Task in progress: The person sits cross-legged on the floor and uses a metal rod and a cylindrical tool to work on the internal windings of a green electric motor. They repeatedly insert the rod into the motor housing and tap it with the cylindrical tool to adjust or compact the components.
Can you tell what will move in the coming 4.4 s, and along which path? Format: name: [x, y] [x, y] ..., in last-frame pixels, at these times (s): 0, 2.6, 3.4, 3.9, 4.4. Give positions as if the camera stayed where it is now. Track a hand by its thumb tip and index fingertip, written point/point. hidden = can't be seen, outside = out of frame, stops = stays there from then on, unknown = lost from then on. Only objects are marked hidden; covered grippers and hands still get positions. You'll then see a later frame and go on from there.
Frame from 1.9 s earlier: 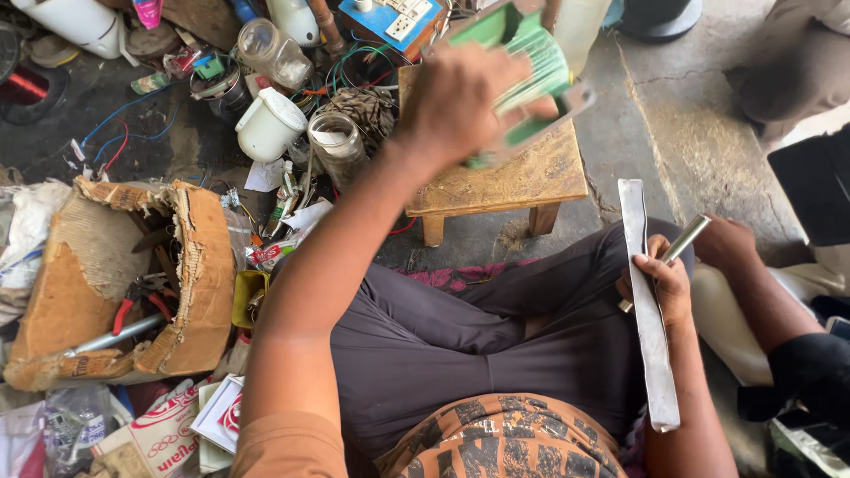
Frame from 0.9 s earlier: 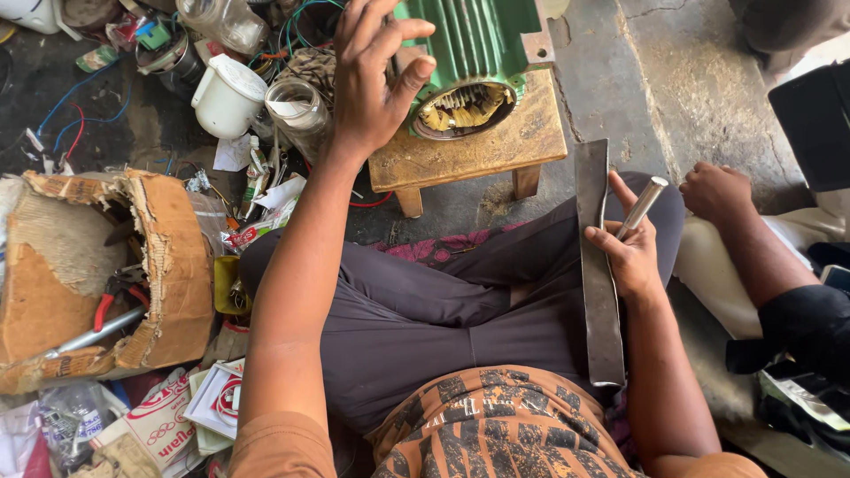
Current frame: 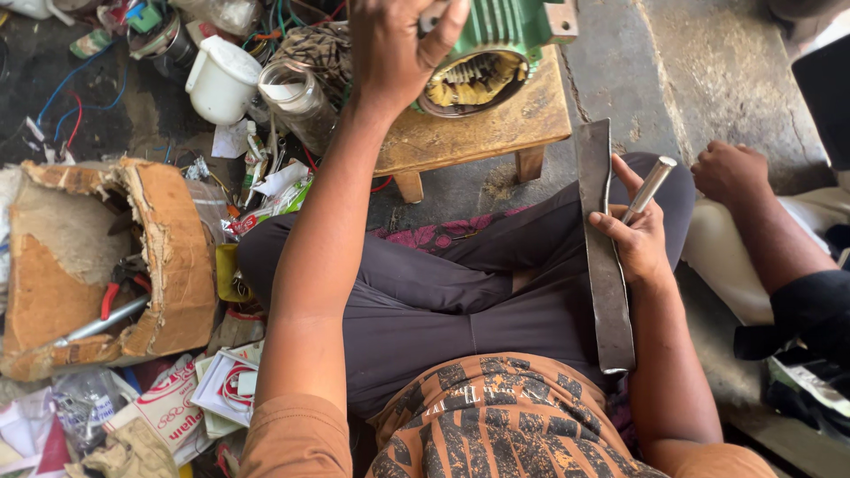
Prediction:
green electric motor housing: [485, 37] [485, 32] [465, 29] [454, 19] [433, 33]
long flat dark metal bar: [604, 246] [581, 239] [495, 222] [484, 225] [484, 225]
shiny steel cylindrical tool: [637, 203] [623, 191] [549, 213] [549, 53] [530, 146]
left hand: [461, 20]/[436, 28] [466, 35]/[439, 24] [342, 16]/outside outside/[396, 3] outside
right hand: [590, 220]/[614, 158] [588, 198]/[615, 178] [528, 222]/[570, 179] [522, 49]/[515, 59] [508, 128]/[506, 124]

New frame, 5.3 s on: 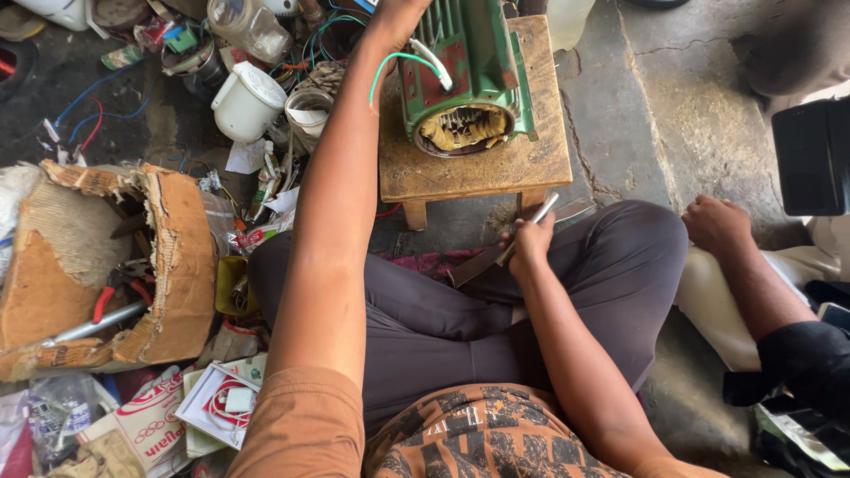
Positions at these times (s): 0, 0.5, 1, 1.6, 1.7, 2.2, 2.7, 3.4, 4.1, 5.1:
green electric motor housing: [465, 69] [473, 69] [482, 68] [470, 118] stops
long flat dark metal bar: [511, 248] [515, 241] [508, 223] [500, 281] [511, 277] [467, 237] [479, 203] stops
shiny steel cylindrical tool: [529, 228] [525, 233] [509, 241] [516, 284] [520, 290] [480, 216] [512, 190] [515, 180] [498, 163] [497, 166]
right hand: [522, 224]/[534, 210] [511, 229]/[541, 222] [508, 223]/[534, 223] [499, 279]/[526, 271] [501, 284]/[529, 271] [466, 227]/[483, 192] [505, 198]/[515, 182] [518, 198]/[524, 171] [506, 185]/[509, 157] [504, 186]/[508, 159]

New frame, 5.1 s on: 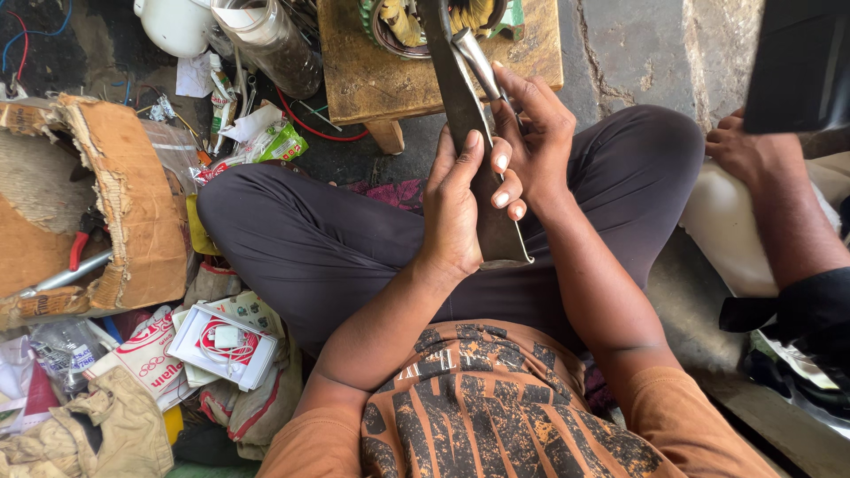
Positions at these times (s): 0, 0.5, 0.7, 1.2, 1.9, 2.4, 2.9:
shiny steel cylindrical tool: [486, 77] [484, 75] [497, 67] [511, 59] [503, 50] [487, 62] [508, 39]
left hand: [471, 133]/[488, 109] [460, 124]/[477, 111] [462, 124]/[470, 123] [465, 128]/[473, 128] [458, 134]/[465, 137] stops
right hand: [497, 104]/[498, 66] [494, 105]/[495, 67] [508, 95]/[510, 56] [517, 87]/[523, 49] [520, 72]/[513, 36] [515, 76]/[501, 41] [530, 69]/[525, 30]

